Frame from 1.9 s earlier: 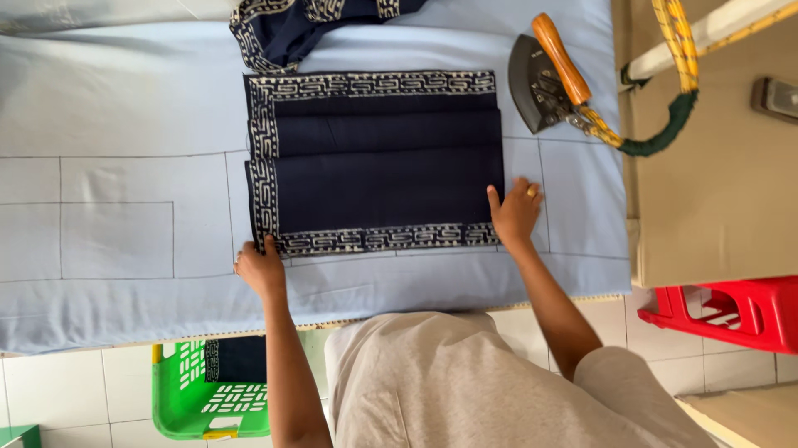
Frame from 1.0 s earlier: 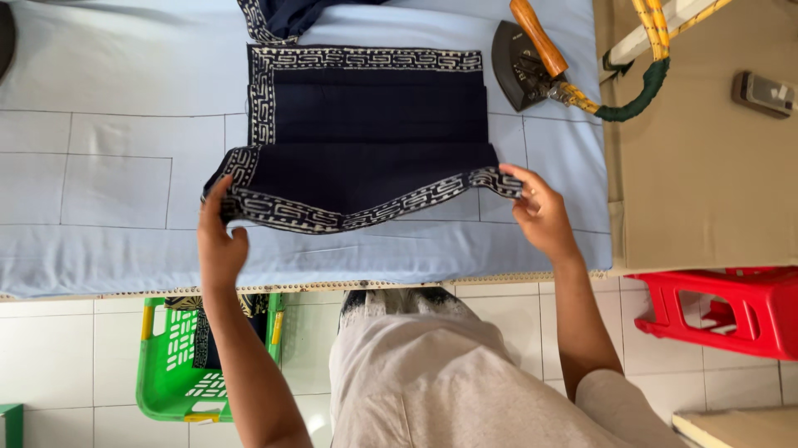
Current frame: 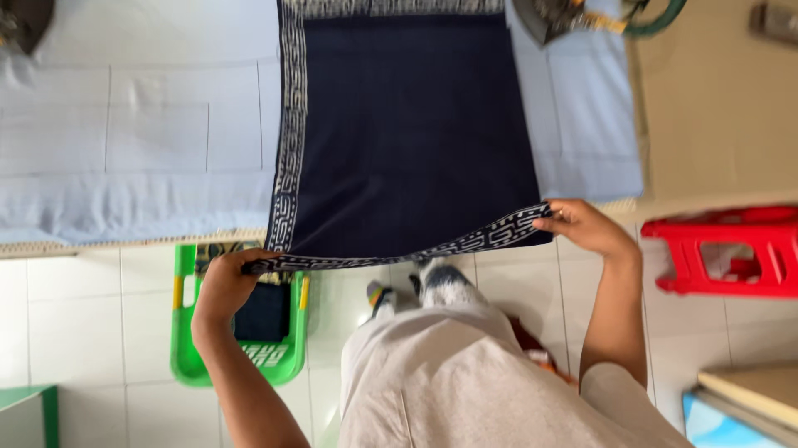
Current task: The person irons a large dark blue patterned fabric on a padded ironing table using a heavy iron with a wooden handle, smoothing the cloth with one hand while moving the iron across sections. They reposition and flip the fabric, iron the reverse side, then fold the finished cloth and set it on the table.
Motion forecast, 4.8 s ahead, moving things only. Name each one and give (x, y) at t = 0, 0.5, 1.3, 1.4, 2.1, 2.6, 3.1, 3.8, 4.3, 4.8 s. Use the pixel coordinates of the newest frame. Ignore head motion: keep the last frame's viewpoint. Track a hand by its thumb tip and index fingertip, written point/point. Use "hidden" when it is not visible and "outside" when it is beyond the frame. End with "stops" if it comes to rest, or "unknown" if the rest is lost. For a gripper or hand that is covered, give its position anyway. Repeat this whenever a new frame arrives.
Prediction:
dark blue cloth with patterned border: (405, 139) (402, 188) (400, 124) (400, 127) (405, 159) (403, 164) (402, 153) (398, 148) (397, 158) (394, 112)
left hand: (259, 275)/(273, 254) (249, 313)/(262, 297) (304, 186)/(295, 188) (307, 189)/(298, 192) (296, 231)/(300, 232) (299, 243)/(302, 250) (295, 244)/(293, 245) (286, 238)/(287, 237) (261, 235)/(263, 232) (248, 27)/(252, 35)
right hand: (535, 223)/(534, 225) (574, 269)/(573, 267) (508, 163)/(522, 167) (508, 170)/(518, 177) (534, 217)/(534, 223) (529, 226)/(527, 231) (526, 223)/(529, 234) (534, 212)/(557, 228) (584, 222)/(591, 224) (543, 12)/(564, 25)

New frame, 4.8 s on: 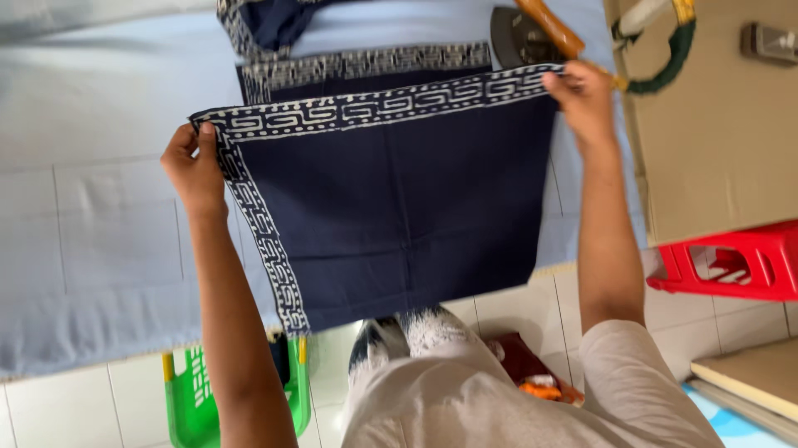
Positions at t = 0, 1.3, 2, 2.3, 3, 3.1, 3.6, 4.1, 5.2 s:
dark blue cloth with patterned border: (389, 199) (391, 180) (392, 185) (395, 188) (395, 179) (395, 179) (396, 177) (397, 189) (407, 287)
left hand: (211, 124)/(217, 130) (268, 179)/(268, 197) (281, 277)/(279, 275) (294, 288)/(283, 291) (245, 252)/(255, 262) (249, 250)/(259, 260) (298, 301)/(288, 291) (302, 314)/(281, 323) (339, 407)/(335, 413)
right hand: (541, 77)/(566, 92) (503, 134)/(516, 127) (533, 237)/(536, 236) (530, 246)/(538, 247) (564, 194)/(564, 190) (561, 195)/(562, 193) (536, 248)/(542, 227) (526, 280)/(534, 274) (512, 363)/(513, 359)

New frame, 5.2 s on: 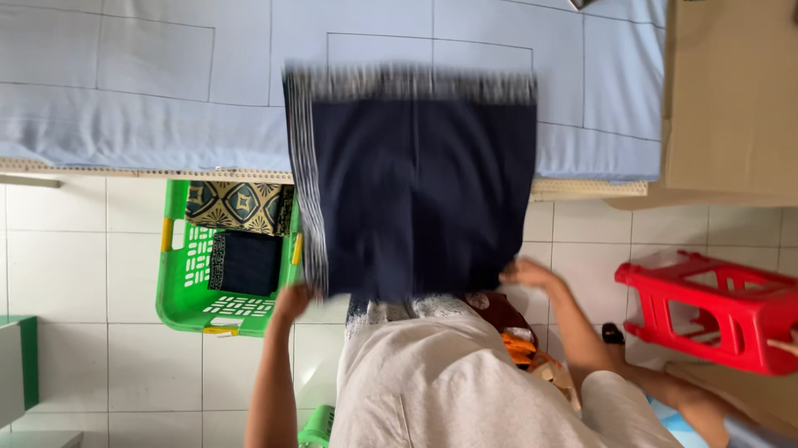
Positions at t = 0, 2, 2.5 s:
dark blue cloth with patterned border: (411, 184) (349, 100) (470, 174)
left hand: (323, 281)/(319, 287) (5, 73)/(7, 89) (188, 88)/(189, 94)

